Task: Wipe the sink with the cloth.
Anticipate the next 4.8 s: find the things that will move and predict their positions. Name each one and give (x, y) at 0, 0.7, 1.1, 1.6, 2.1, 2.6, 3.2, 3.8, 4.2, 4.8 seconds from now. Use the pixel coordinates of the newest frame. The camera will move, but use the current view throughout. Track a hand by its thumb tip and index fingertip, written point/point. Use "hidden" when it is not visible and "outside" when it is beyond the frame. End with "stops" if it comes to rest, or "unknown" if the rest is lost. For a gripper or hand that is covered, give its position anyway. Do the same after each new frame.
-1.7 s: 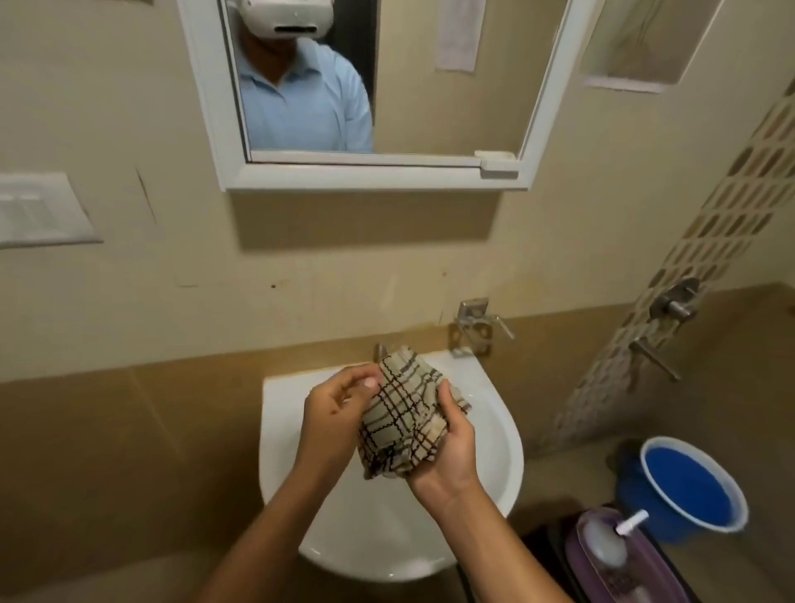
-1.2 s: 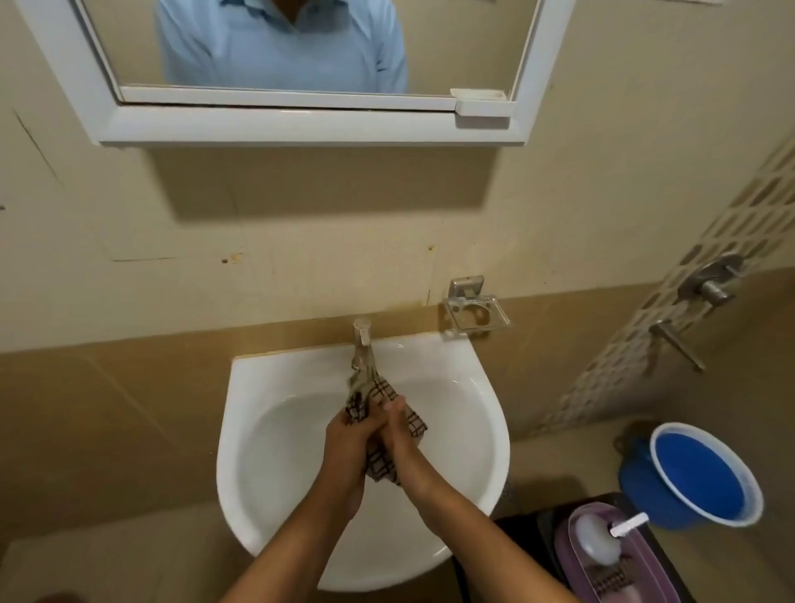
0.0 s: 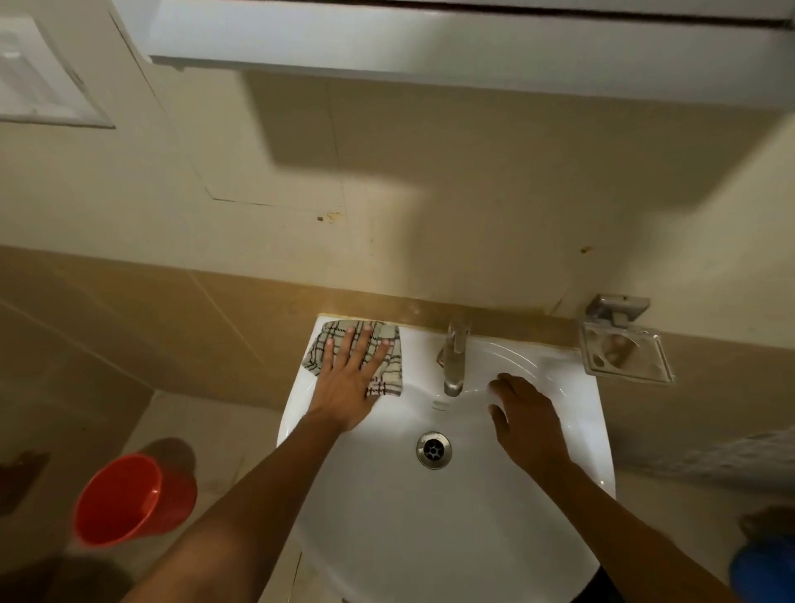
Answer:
beige plaid cloth: (358, 354) (403, 374) (385, 352) (447, 409) (502, 372) (535, 372) (588, 488) outside (366, 569) (408, 602)
left hand: (380, 392)/(382, 340) (433, 415)/(429, 363) (412, 381)/(408, 334) (476, 447)/(476, 396) (535, 404)/(524, 354) (578, 405)/(569, 361) (625, 535)/(624, 474) outside/(483, 561) outside/(403, 545) outside/(422, 588)
right hand: (496, 415)/(492, 392) (546, 418)/(533, 385) (561, 428)/(546, 397) (568, 412)/(565, 389) (583, 408)/(579, 388) (598, 424)/(597, 402) (631, 474)/(621, 464) (566, 557)/(562, 541) (568, 569)/(564, 580) (558, 561)/(552, 563)

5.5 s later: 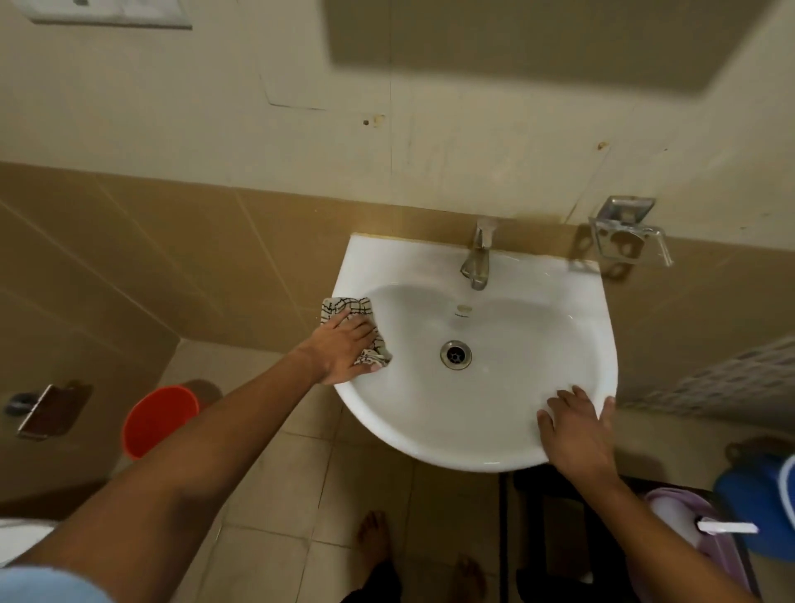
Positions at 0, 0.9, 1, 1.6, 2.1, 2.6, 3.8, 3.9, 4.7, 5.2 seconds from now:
beige plaid cloth: (355, 329) (395, 399) (416, 411) (512, 373) (512, 320) (568, 357) (484, 362) (483, 362) (396, 355) (485, 427)
left hand: (383, 364)/(378, 327) (437, 426)/(422, 392) (465, 433)/(442, 399) (557, 364)/(512, 359) (492, 285)/(500, 298) (620, 361)/(572, 335) (512, 394)/(507, 357) (500, 395)/(507, 358) (407, 384)/(417, 360) (492, 444)/(484, 431)
right hand: (547, 414)/(550, 415) (556, 410)/(563, 398) (566, 409)/(570, 393) (578, 407)/(565, 402) (577, 410)/(567, 407) (634, 378)/(618, 367) (553, 402)/(549, 388) (554, 403)/(550, 388) (547, 398)/(543, 390) (549, 399)/(543, 386)

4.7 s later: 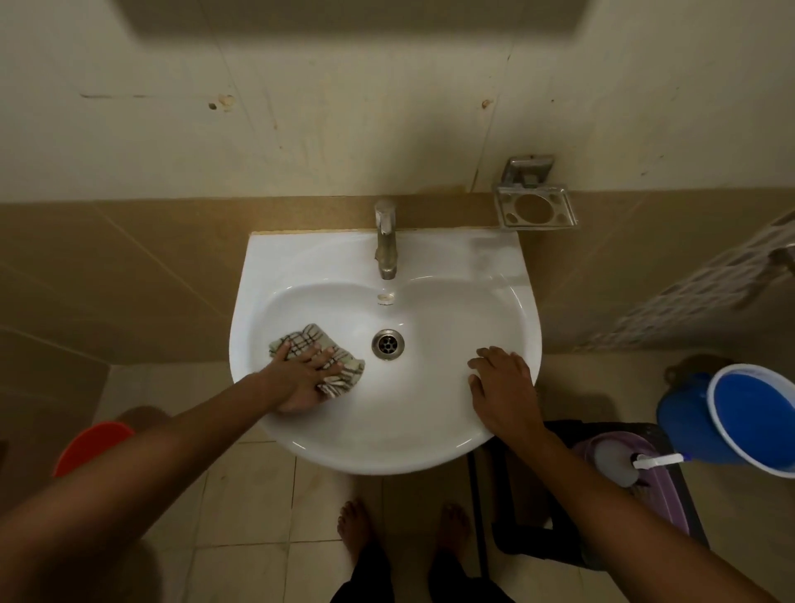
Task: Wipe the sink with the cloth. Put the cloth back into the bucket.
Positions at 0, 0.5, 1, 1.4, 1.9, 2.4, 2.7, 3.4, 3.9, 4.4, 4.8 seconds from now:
beige plaid cloth: (318, 359) (411, 425) (369, 412) (367, 399) (385, 396) (529, 438) (642, 459) (779, 509) (745, 502) (651, 488) (642, 503)
left hand: (333, 389)/(343, 359) (417, 443)/(413, 427) (352, 389)/(375, 391) (347, 388)/(371, 376) (343, 371)/(359, 358) (553, 418)/(554, 393) (680, 424)/(667, 410) (745, 482)/(785, 473) (748, 512)/(763, 511) (657, 496)/(651, 483) (649, 510)/(650, 504)
right hand: (476, 378)/(473, 369) (476, 380)/(471, 366) (425, 380)/(416, 384) (382, 394)/(389, 378) (410, 390)/(404, 373) (549, 411)/(564, 375) (656, 468)/(658, 427) outside (783, 529)/outside (680, 534)/(699, 539) (694, 507)/(649, 507)

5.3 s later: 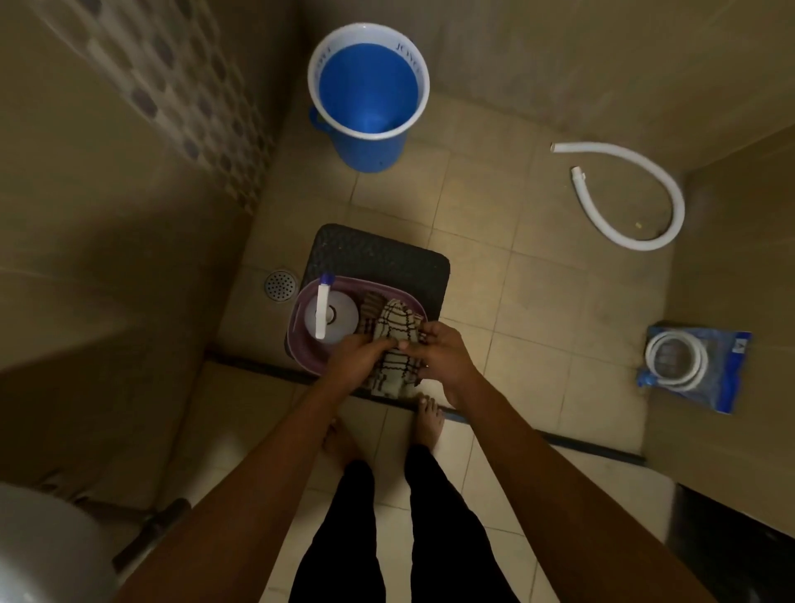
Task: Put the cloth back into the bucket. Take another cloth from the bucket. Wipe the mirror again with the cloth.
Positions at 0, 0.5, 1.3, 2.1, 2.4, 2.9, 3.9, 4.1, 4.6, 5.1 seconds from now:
beige plaid cloth: (396, 346) (393, 331) (389, 313) hidden hidden hidden hidden hidden hidden hidden
dark purple checkered cloth: (369, 313) (367, 327) (366, 322) (384, 345) (391, 345) (383, 311) outside outside hidden hidden
left hand: (390, 337)/(391, 340) (365, 354)/(358, 355) (362, 343)/(357, 350) (369, 377)/(375, 376) (361, 402)/(364, 400) (376, 460)/(364, 392) unknown
right hand: (396, 347)/(407, 334) (387, 325)/(409, 311) (386, 322)/(399, 308) (392, 338)/(384, 341) (400, 375)/(387, 361) (398, 372)/(368, 358) unknown

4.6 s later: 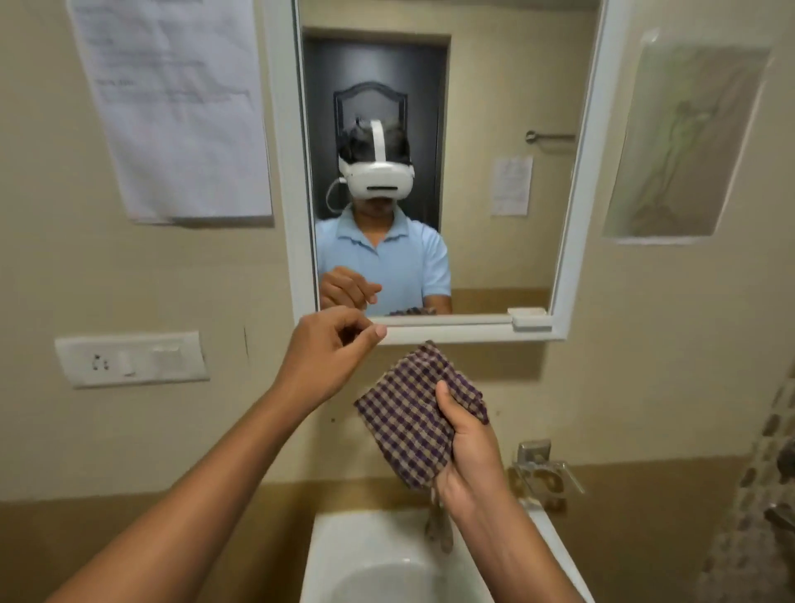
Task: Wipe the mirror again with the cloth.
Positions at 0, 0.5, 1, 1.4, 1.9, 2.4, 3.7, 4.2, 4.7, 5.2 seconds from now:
dark purple checkered cloth: (417, 413) (604, 76) outside outside outside outside (532, 63) (336, 38) (354, 128) (550, 59)
left hand: (383, 329)/(377, 342) (359, 65)/(332, 19) (325, 17)/outside (318, 20)/outside (304, 30)/outside (287, 40)/outside (278, 123)/(273, 39) (281, 115)/(273, 43) (284, 126)/(279, 45) (301, 150)/(288, 65)
right hand: (432, 387)/(418, 384) (642, 30)/(654, 26) outside outside outside outside (478, 80)/(524, 21) (297, 67)/outside (336, 165)/(334, 101) (505, 77)/(545, 14)

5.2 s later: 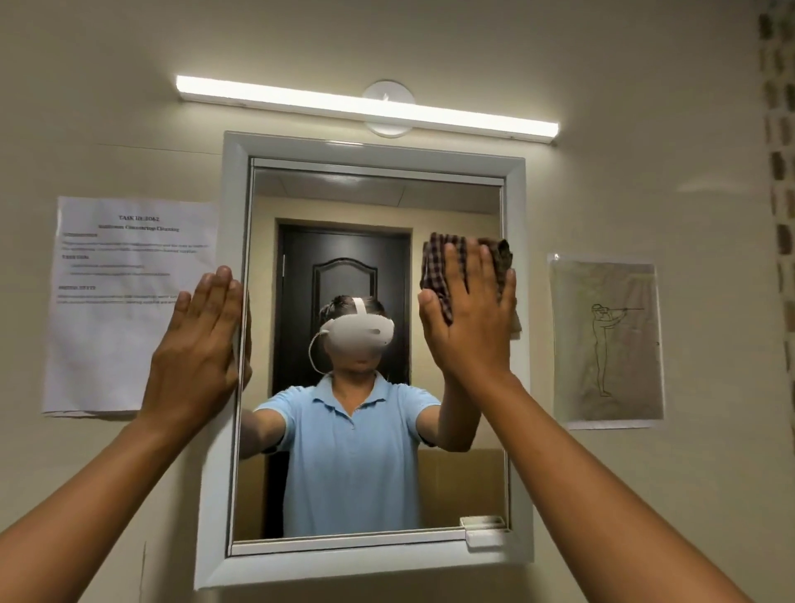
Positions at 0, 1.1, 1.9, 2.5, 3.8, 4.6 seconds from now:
dark purple checkered cloth: (467, 279) (344, 378) (342, 439) (279, 420) (397, 487) (391, 544)
left hand: (237, 350)/(233, 281) (222, 367)/(227, 306) (215, 400)/(221, 341) (232, 403)/(223, 352) (219, 486)/(219, 423) (213, 490)/(215, 426)
right hand: (431, 290)/(458, 247) (318, 405)/(327, 348) (310, 468)/(321, 407) (243, 457)/(255, 393) (350, 511)/(378, 452) (417, 589)/(365, 538)

